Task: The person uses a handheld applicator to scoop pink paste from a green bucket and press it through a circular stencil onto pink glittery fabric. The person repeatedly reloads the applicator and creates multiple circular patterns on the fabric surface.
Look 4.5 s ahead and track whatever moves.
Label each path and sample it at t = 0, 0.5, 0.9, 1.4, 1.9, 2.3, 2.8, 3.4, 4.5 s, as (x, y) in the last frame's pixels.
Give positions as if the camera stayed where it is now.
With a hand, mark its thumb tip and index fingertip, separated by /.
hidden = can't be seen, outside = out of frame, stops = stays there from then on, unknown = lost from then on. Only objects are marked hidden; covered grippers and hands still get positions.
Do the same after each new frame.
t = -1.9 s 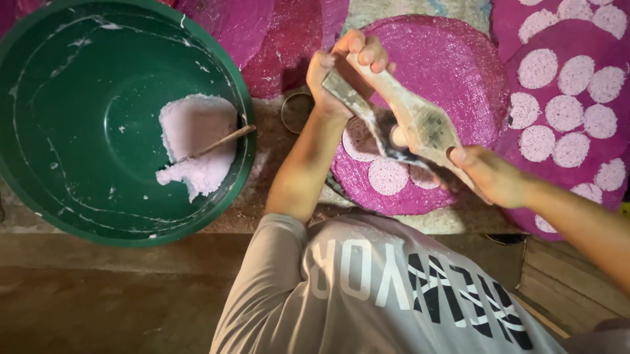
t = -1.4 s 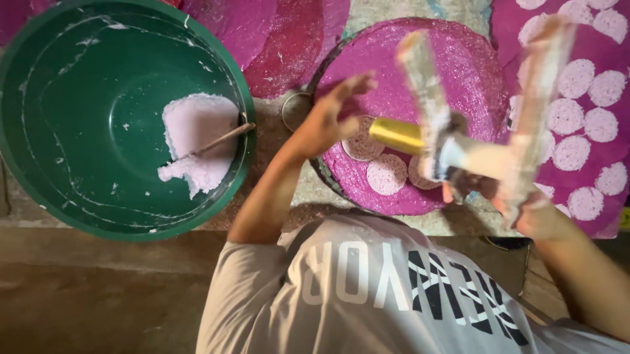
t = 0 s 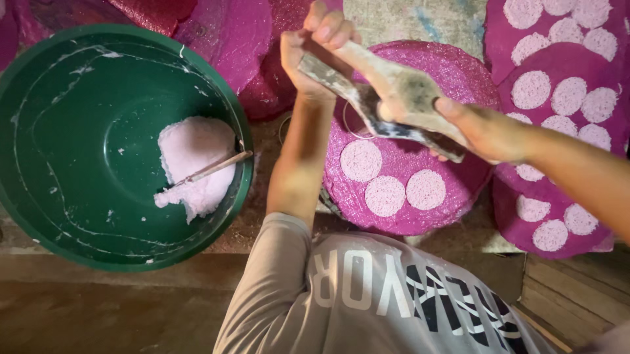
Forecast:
wooden hand press with brass barrel: (399, 103) (403, 94) (386, 102) (398, 92) (470, 99) (579, 159) (567, 167) (455, 123) (464, 118)
thin white ring stencil: (363, 117) (363, 117) (363, 117) (363, 117) (363, 117) (400, 108) (424, 136) (432, 138) (432, 138)
left hand: (299, 33)/(309, 30) (319, 24)/(328, 26) (304, 21)/(316, 24) (312, 15)/(327, 15) (388, 105)/(363, 59) (404, 132)/(390, 70) (418, 163)/(422, 133) (367, 38)/(401, 62) (394, 43)/(414, 63)
right hand: (443, 104)/(431, 147) (440, 98)/(443, 137) (426, 102)/(420, 144) (436, 92)/(433, 133) (504, 153)/(455, 146) (603, 227)/(549, 190) (585, 228)/(533, 192) (492, 135)/(484, 172) (502, 131)/(496, 156)

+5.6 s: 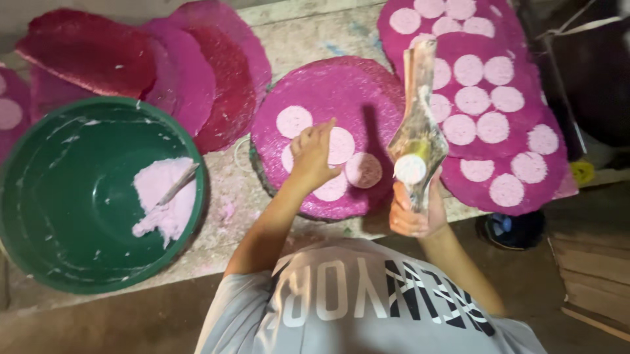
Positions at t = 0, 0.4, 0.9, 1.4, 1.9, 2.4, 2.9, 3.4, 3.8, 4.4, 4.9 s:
wooden hand press with brass barrel: (417, 146) (440, 162) (452, 174) (341, 201) (142, 262) outside outside (45, 328) (96, 289) (100, 286) (7, 312)
thin white ring stencil: (336, 146) (345, 129) (369, 137) stops
wooden paste spatula: (173, 189) (173, 189) (173, 189) (173, 189) (173, 189) (173, 189) (173, 189) hidden hidden hidden (161, 217)
left hand: (343, 170)/(333, 119) (350, 156)/(335, 100) (452, 262)/(480, 225) (346, 305)/(348, 287) outside outside outside/(75, 345) (98, 335)/(105, 313) (104, 331)/(112, 317) (106, 327)/(111, 321) (56, 318)/(17, 307)
right hand: (443, 164)/(410, 205) (453, 210)/(438, 239) (453, 196)/(436, 244) (364, 203)/(357, 254) (222, 246)/(201, 288) outside outside (45, 307)/outside (65, 325)/outside (89, 304)/(39, 349) (124, 244)/(85, 233)

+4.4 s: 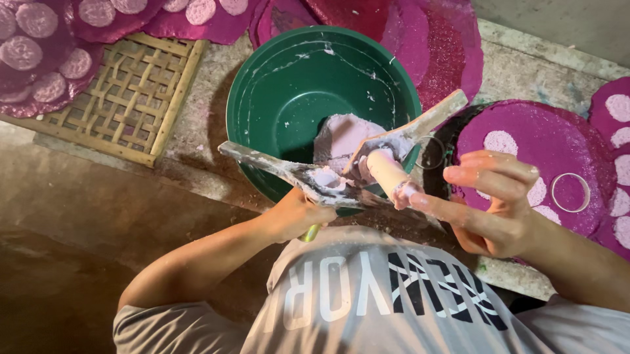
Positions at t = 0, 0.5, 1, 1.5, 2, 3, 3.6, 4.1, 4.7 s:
wooden hand press with brass barrel: (346, 177) (283, 153) (287, 170) (285, 157) (312, 158) (262, 113) (236, 92) (412, 188) (596, 253)
wooden paste spatula: hidden (371, 150) (374, 159) (390, 200) (366, 158) (316, 151) (330, 143) (369, 136) (369, 136)
left hand: (332, 213)/(336, 210) (303, 181)/(297, 154) (306, 160)/(271, 136) (305, 159)/(270, 127) (327, 178)/(318, 129) (275, 120)/(239, 83) (258, 99)/(222, 72) (388, 216)/(405, 180) (565, 260)/(578, 237)
right hand: (438, 191)/(411, 202) (403, 157)/(390, 130) (403, 171)/(378, 155) (419, 204)/(406, 199) (350, 181)/(344, 167) (329, 175)/(313, 147) (349, 163)/(335, 141) (516, 171)/(537, 99) outside

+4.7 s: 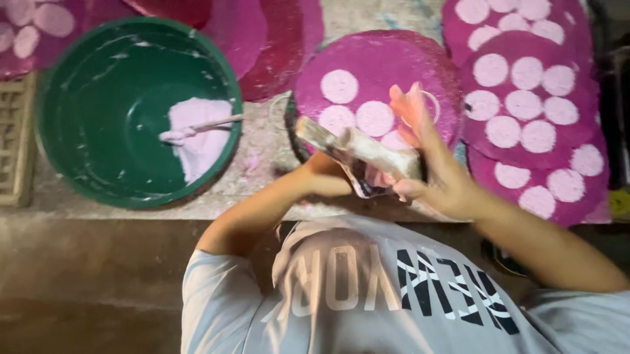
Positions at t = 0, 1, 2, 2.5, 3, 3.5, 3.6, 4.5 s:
wooden hand press with brass barrel: (374, 162) (428, 136) (430, 90) (417, 91) (427, 85) (472, 84) (496, 87) (499, 103)
thin white ring stencil: (422, 108) (422, 108) (422, 108) (422, 108) (422, 108) (422, 108) (404, 111) (385, 88)
left hand: (370, 178)/(386, 152) (372, 44)/(429, 35) (385, 37)/(389, 37) (375, 33)/(381, 33) (382, 24)/(393, 22) (393, 117)/(409, 78) (386, 127)/(418, 86) (374, 70)/(377, 67)
right hand: (402, 186)/(428, 104) (473, 154)/(430, 181) (456, 105)/(457, 143) (440, 108)/(440, 148) (447, 103)/(449, 139) (491, 122)/(453, 123) (507, 126)/(468, 120) (513, 142)/(473, 129)

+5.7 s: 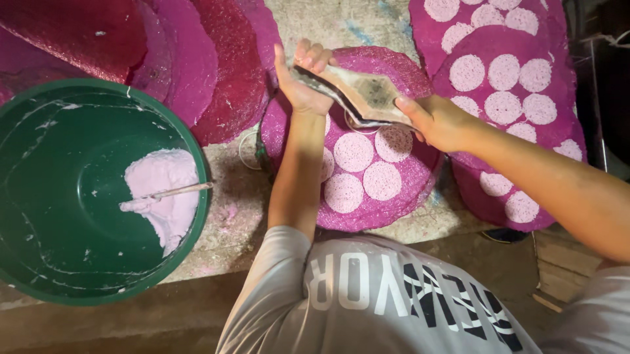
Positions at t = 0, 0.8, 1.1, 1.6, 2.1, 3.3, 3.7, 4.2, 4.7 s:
wooden hand press with brass barrel: (366, 96) (369, 96) (374, 80) (383, 87) (452, 79) (468, 140) outside outside outside
thin white ring stencil: (364, 115) (364, 115) (364, 115) (364, 115) (364, 115) (348, 84) (326, 110) stops
left hand: (276, 48)/(300, 62) (285, 47)/(306, 58) (292, 33)/(310, 46) (302, 46)/(344, 52) (351, 121)/(338, 76) (392, 152)/(387, 79) outside/(335, 326) outside outside
right hand: (401, 98)/(418, 135) (399, 97)/(412, 128) (409, 84)/(418, 113) (419, 94)/(422, 122) (475, 106)/(445, 126) (490, 183)/(474, 179) outside/(364, 299) outside (147, 252)/(124, 228)

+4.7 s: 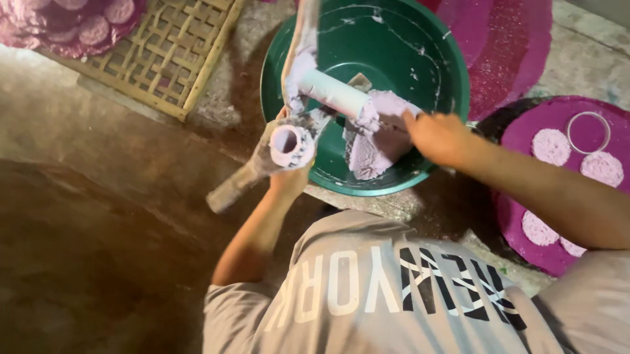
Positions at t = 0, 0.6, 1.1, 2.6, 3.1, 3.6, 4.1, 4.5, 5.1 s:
wooden hand press with brass barrel: (295, 128) (316, 131) (340, 120) (305, 98) (296, 71) (282, 44) (467, 185) (558, 252) outside
wooden paste spatula: (399, 123) (377, 145) (417, 127) (387, 124) (369, 105) (378, 114) (399, 134) stops
left hand: (306, 143)/(306, 124) (334, 130)/(328, 110) (345, 132)/(328, 83) (323, 106)/(300, 63) (317, 87)/(284, 33) (306, 76)/(302, 54) (439, 205)/(451, 169) (530, 252)/(552, 234) (505, 93)/(498, 86)
right hand: (409, 138)/(409, 112) (400, 157)/(400, 156) (458, 136)/(442, 128) (441, 148)/(418, 120) (392, 136)/(381, 111) (399, 139)/(390, 110) (595, 204)/outside (617, 295)/outside outside/(608, 270)

